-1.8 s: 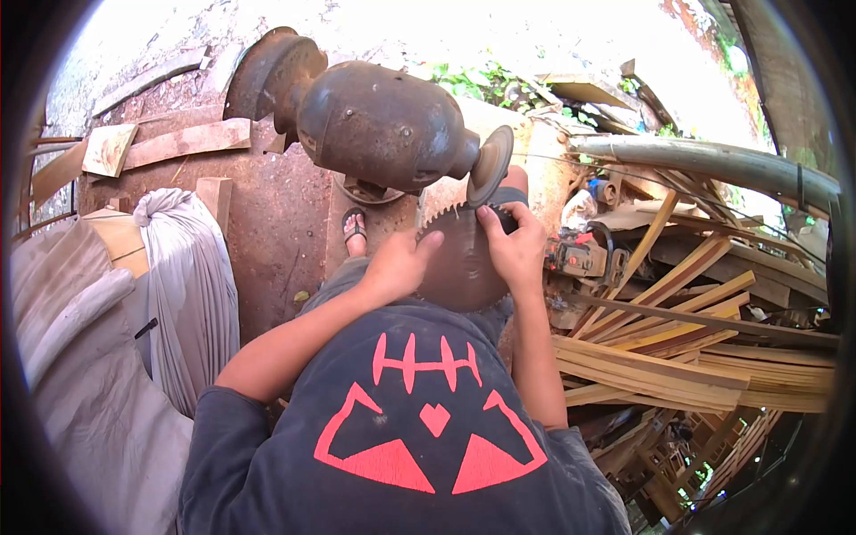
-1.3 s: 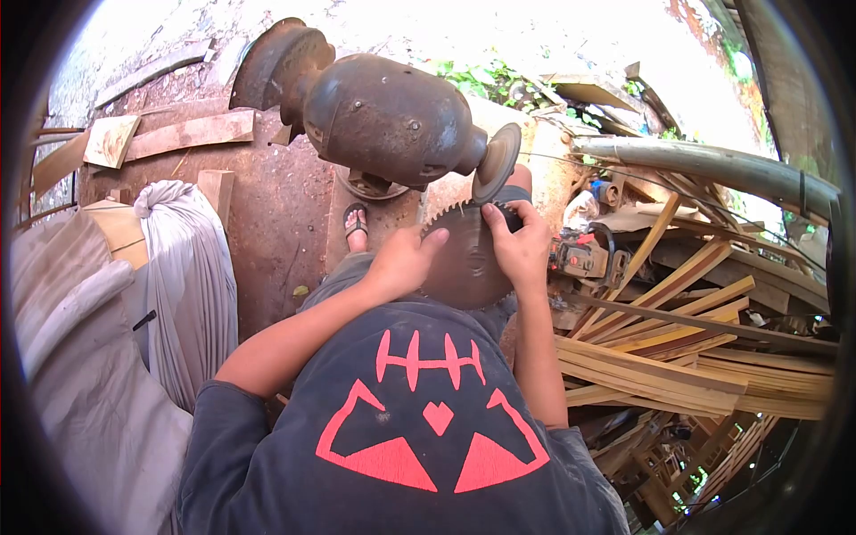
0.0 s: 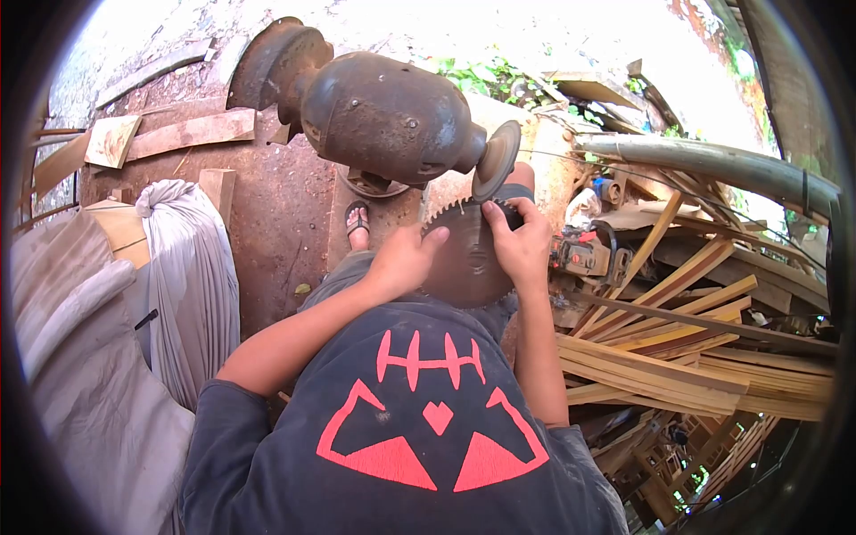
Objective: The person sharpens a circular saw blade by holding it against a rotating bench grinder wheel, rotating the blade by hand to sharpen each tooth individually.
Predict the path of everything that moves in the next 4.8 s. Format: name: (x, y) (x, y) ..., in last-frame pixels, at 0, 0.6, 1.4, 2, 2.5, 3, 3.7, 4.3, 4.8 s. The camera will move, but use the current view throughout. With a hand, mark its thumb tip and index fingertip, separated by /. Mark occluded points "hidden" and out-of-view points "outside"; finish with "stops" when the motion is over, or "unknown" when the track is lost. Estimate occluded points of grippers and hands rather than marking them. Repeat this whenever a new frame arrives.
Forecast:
circular saw blade: (469, 255) (469, 255) (467, 280) (466, 294) (460, 289) (456, 286) (457, 272) (453, 258) (461, 252)
left hand: (447, 228)/(427, 244) (447, 229)/(425, 244) (445, 256)/(456, 258) (440, 283)/(442, 285) (430, 283)/(437, 275) (427, 272)/(433, 276) (422, 265)/(428, 265) (428, 250)/(419, 249) (433, 244)/(418, 244)
right hand: (488, 203)/(502, 208) (488, 203)/(502, 208) (498, 267)/(518, 255) (484, 261)/(516, 259) (481, 257)/(512, 260) (494, 255)/(509, 253) (483, 234)/(501, 247) (472, 217)/(495, 228) (480, 207)/(501, 208)

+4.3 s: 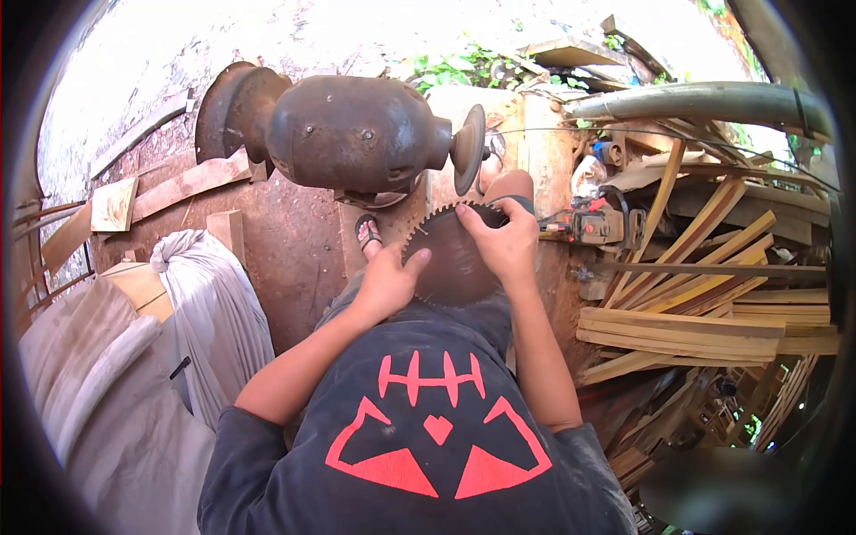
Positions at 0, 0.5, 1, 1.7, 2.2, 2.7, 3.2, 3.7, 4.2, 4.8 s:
right hand: (461, 210)/(490, 217) (467, 199)/(491, 195) (468, 198)/(492, 195) (469, 199)/(495, 200) stops

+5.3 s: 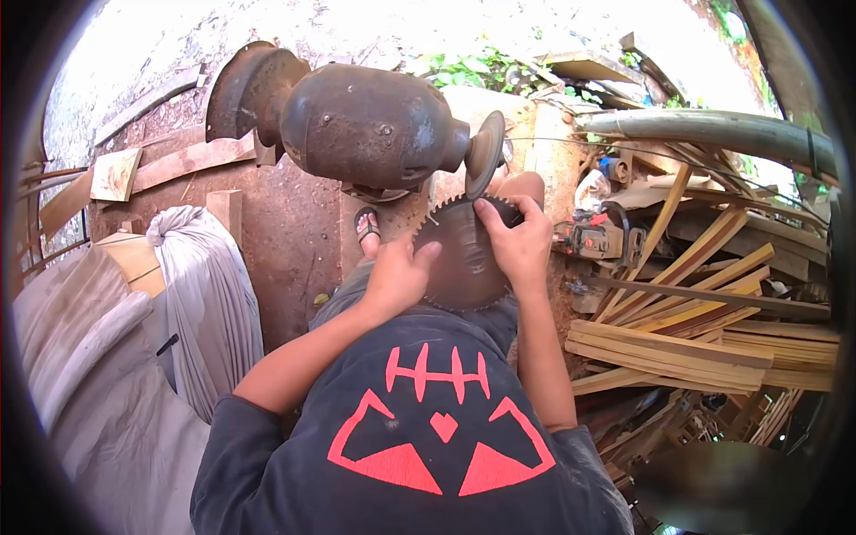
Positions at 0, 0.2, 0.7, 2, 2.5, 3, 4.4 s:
circular saw blade: (465, 254) (466, 254) (466, 254) (474, 292) (477, 293) (478, 301) (482, 305)
left hand: (431, 246)/(420, 240) (433, 246)/(422, 241) (435, 246)/(419, 248) (448, 267)/(461, 271) (451, 276)/(464, 277) (448, 283)/(453, 292) (446, 290)/(449, 278)
right hand: (479, 203)/(505, 207) (479, 204)/(505, 208) (479, 204)/(504, 207) (498, 284)/(527, 270) (496, 275)/(527, 272) (498, 275)/(531, 275) (512, 281)/(534, 281)

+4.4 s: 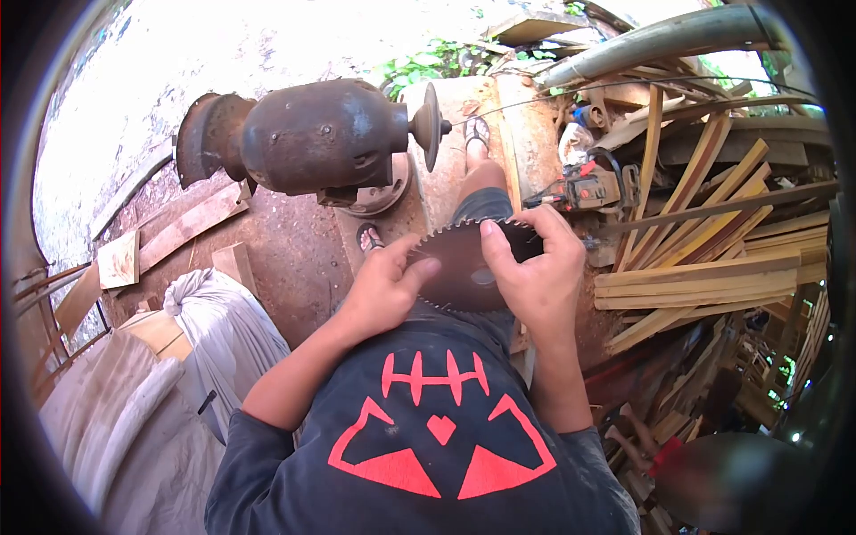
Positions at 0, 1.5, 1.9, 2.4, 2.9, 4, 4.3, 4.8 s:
circular saw blade: (469, 266) (446, 271) (443, 270) (447, 269) (451, 269) (456, 269) (460, 269) (475, 278)
left hand: (432, 263)/(434, 252) (413, 272)/(433, 262) (410, 273)/(429, 258) (411, 269)/(428, 263) (416, 266)/(432, 256) (415, 261)/(429, 253) (421, 267)/(437, 264) (452, 281)/(468, 284)
right hand: (487, 231)/(510, 226) (447, 233)/(486, 225) (454, 232)/(487, 228) (461, 234)/(486, 228) (482, 228)/(495, 222) (485, 227)/(512, 222) (479, 230)/(517, 240) (487, 236)/(524, 246)

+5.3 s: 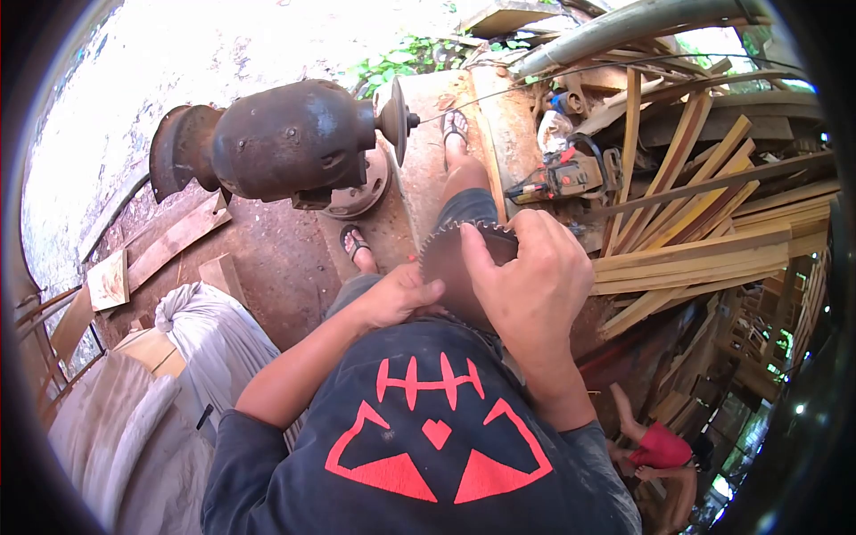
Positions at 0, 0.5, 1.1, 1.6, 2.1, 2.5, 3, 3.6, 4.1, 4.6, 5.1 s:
circular saw blade: (465, 276) (464, 269) (431, 248) (421, 229) (421, 221) (422, 223) (422, 221) (421, 231) (416, 252) (406, 262) (405, 259)
left hand: (442, 277)/(462, 280) (429, 281)/(440, 265) (401, 245)/(408, 243) (391, 228)/(395, 225) (390, 220)/(391, 220) (391, 221)/(387, 221) (391, 221)/(386, 218) (390, 237)/(390, 231) (390, 256)/(394, 240) (381, 265)/(383, 246) (375, 261)/(378, 247)
right hand: (473, 233)/(512, 241) (475, 224)/(511, 228) (429, 200)/(451, 201) (417, 178)/(432, 173) (414, 167)/(426, 166) (416, 166)/(431, 166) (417, 168)/(432, 165) (416, 180)/(433, 176) (416, 212)/(439, 203) (417, 223)/(433, 215) (422, 219)/(431, 213)

